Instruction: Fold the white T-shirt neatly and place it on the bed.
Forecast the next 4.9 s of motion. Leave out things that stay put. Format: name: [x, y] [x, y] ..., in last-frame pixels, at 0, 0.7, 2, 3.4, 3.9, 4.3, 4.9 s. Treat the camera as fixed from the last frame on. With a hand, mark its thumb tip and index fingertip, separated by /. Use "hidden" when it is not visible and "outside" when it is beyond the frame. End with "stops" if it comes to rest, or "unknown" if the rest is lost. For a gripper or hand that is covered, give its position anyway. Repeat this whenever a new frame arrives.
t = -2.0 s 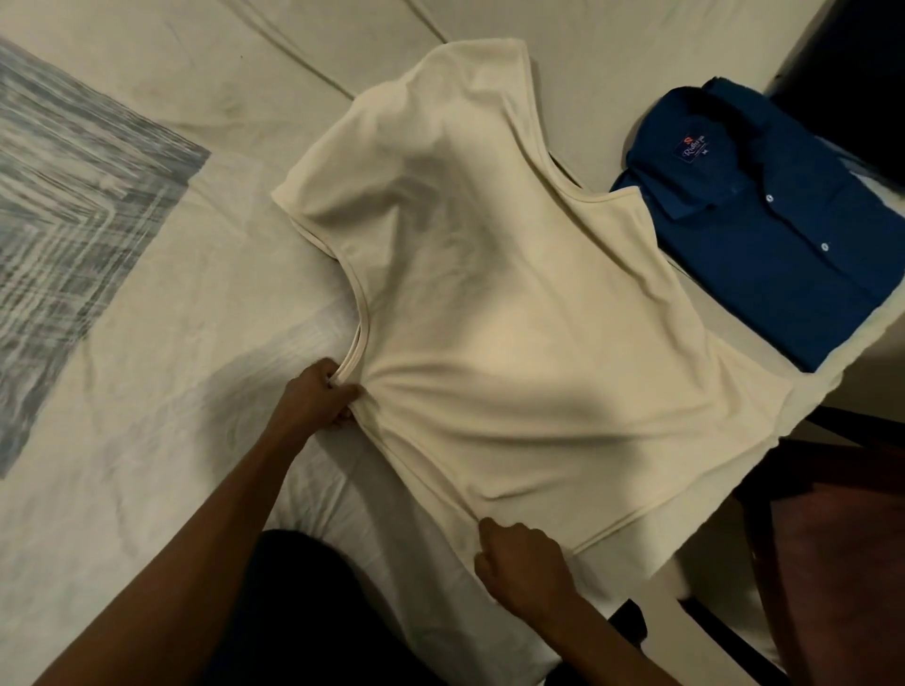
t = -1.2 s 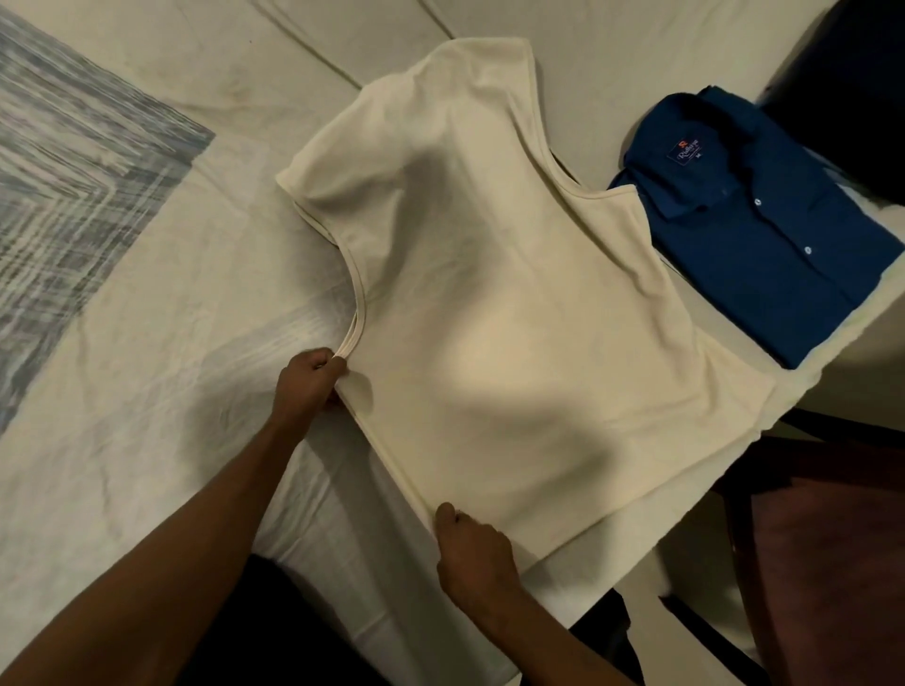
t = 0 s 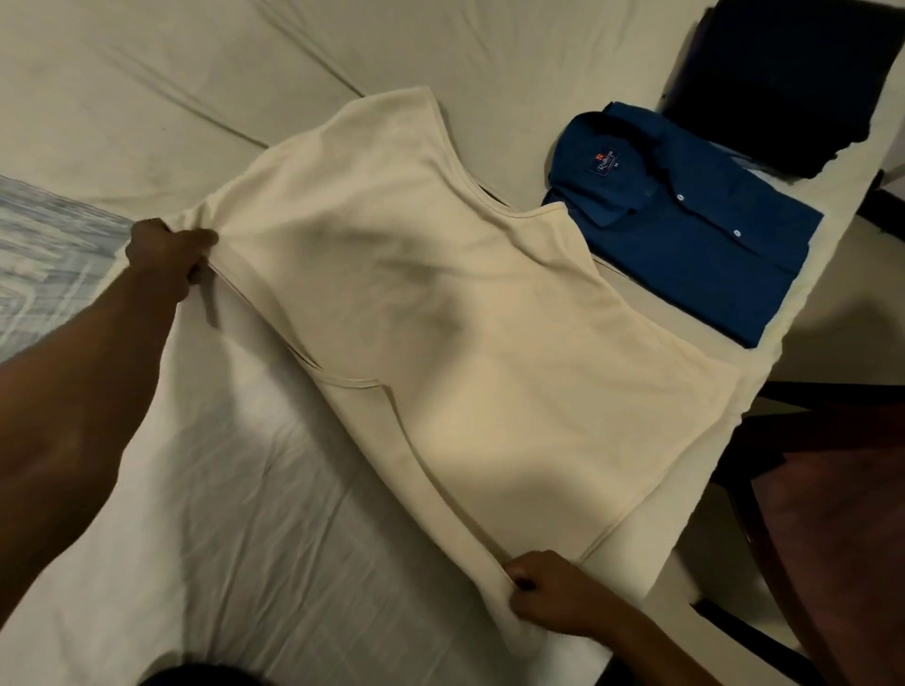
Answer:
white sleeveless T-shirt: [474, 332] [489, 319] [481, 319] [490, 318] [495, 311] [508, 316] [467, 332]
left hand: [216, 235]/[188, 243] [384, 247]/[372, 241] [194, 142]/[189, 161] [564, 214]/[532, 204] [560, 192]/[555, 185] [523, 226]/[534, 221] [439, 328]/[447, 329]
right hand: [516, 598]/[520, 614] [602, 473]/[618, 479] [368, 378]/[373, 334] [708, 376]/[736, 373] [737, 360]/[745, 360] [751, 411]/[751, 412] [634, 505]/[631, 489]

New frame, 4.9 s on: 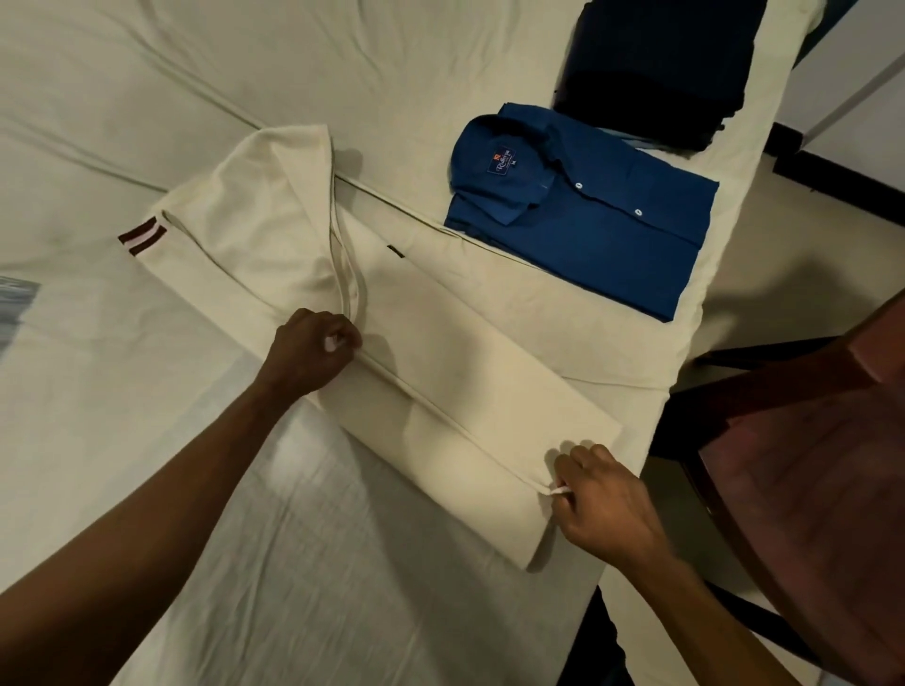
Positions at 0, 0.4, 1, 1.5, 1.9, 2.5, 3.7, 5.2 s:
white sleeveless T-shirt: [382, 347] [376, 344] [377, 326] [374, 337] [374, 338] [371, 345] [364, 337] [279, 279]
left hand: [349, 347]/[360, 347] [333, 294]/[330, 279] [316, 181]/[294, 164] [233, 180]/[192, 168] [213, 174]/[204, 162] [316, 242]/[296, 203] [527, 532]/[541, 491] [138, 220]/[142, 212]
right hand: [565, 496]/[565, 479] [485, 415]/[486, 414] [359, 338]/[357, 302] [371, 334]/[375, 332] [360, 355]/[351, 347] [433, 379]/[448, 328] [571, 425]/[576, 419] [225, 172]/[224, 145]

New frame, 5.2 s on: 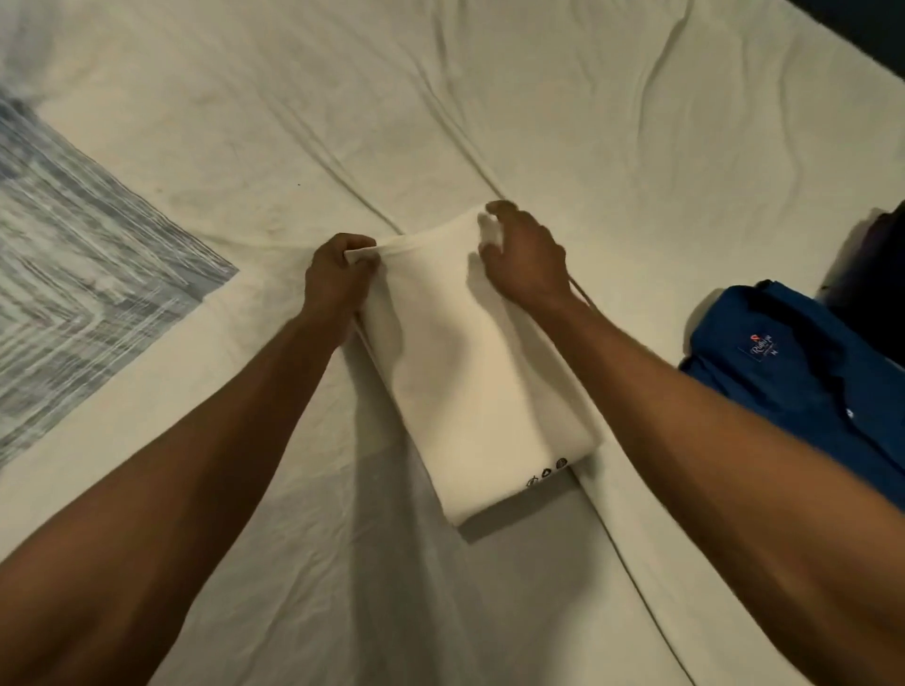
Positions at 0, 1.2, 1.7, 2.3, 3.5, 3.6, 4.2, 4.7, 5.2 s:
white sleeveless T-shirt: [474, 368] [473, 348] [708, 443] [686, 474] [689, 543] [688, 562] [596, 551] [613, 562] [904, 546]
left hand: [376, 257]/[379, 247] [539, 455]/[536, 441] [876, 456]/[899, 458] [620, 372]/[632, 370] [552, 495]/[561, 495] [543, 581]/[558, 565] [522, 682]/outside [568, 429]/[558, 416] [797, 351]/[770, 308]
right hand: [485, 247]/[490, 217] [604, 481]/[606, 472] [649, 466]/[590, 457] [784, 578]/[742, 545] [858, 548]/[856, 548] [857, 512]/[876, 530] [728, 532]/[739, 519] outside/[680, 665] outside

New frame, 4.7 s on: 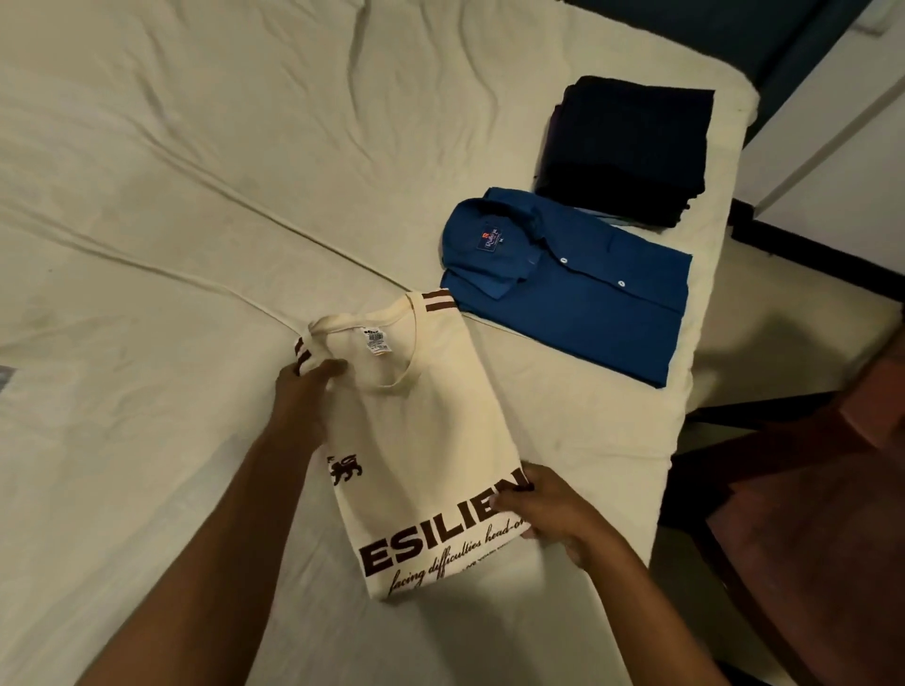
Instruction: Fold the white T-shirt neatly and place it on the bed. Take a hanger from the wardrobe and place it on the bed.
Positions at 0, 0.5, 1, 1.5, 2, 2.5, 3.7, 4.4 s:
white sleeveless T-shirt: [420, 446] [534, 329] [576, 277] [579, 281] [645, 255] [645, 255] hidden hidden
left hand: [347, 365]/[341, 360] [418, 233]/[404, 211] [503, 274]/[483, 256] [473, 276]/[449, 271] [624, 301]/[585, 260] [679, 470]/[598, 404] unknown
right hand: [494, 503]/[493, 492] [681, 333]/[674, 307] [656, 282]/[657, 288] [672, 306]/[704, 299] [675, 291]/[686, 234] [716, 413]/[670, 342] unknown

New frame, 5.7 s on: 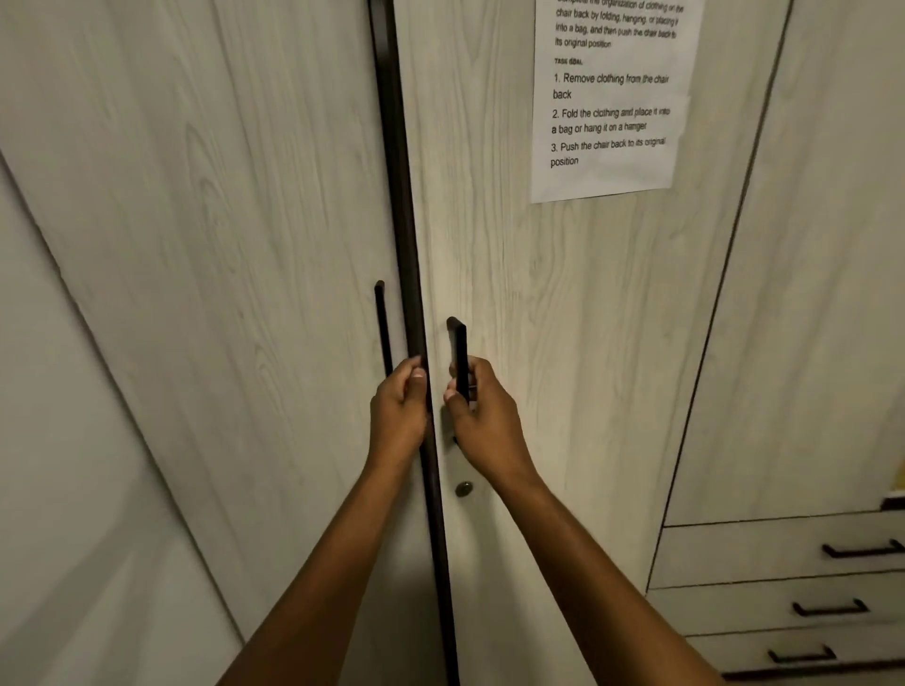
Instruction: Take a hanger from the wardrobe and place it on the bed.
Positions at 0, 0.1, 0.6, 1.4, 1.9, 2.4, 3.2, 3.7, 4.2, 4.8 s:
wood-grain wardrobe door with paper note: [566, 311] [608, 334] outside outside [794, 355] [794, 355] [794, 355] hidden hidden hidden
plain wood-grain wardrobe door: [247, 311] [247, 311] [247, 311] [247, 311] [247, 311] [247, 311] [245, 336] [169, 387] outside [153, 410]
left hand: [421, 369]/[428, 359] [441, 391]/[445, 376] [719, 557]/[726, 499] outside [715, 563]/[729, 502] [453, 424]/[440, 382] [384, 398]/[379, 371] [251, 513]/[218, 476] [81, 644]/outside [252, 521]/[221, 483]
right hand: [449, 383]/[448, 364] [474, 414]/[475, 388] [799, 650]/[843, 550] outside [744, 606]/[777, 520] [485, 446]/[490, 398] [413, 398]/[421, 370] [271, 500]/[263, 451] [131, 629]/[27, 578] [290, 491]/[254, 456]

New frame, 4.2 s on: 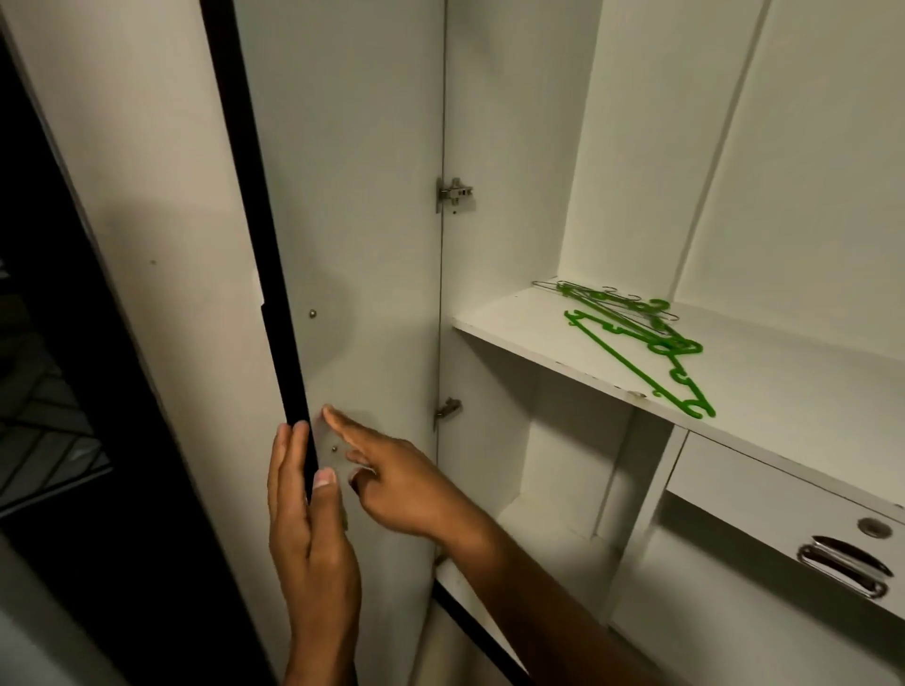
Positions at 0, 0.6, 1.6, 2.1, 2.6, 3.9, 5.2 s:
plain wood-grain wardrobe door: [346, 311] [441, 322] stops
bunch of green and wire hangers: [632, 337] [632, 337] [625, 314] [631, 314] [640, 321] [645, 332] [634, 569]
left hand: [323, 468]/[294, 418] [452, 458]/[446, 410] [602, 332]/[608, 325] [617, 310]/[616, 301] [630, 326]/[637, 323] [637, 339]/[624, 338] [623, 565]/[602, 541]
right hand: [356, 475]/[326, 401] [496, 448]/[483, 400] [653, 365]/[643, 359] [646, 353]/[637, 344] [651, 369]/[661, 336] [674, 376]/[683, 362] [689, 671]/[716, 675]

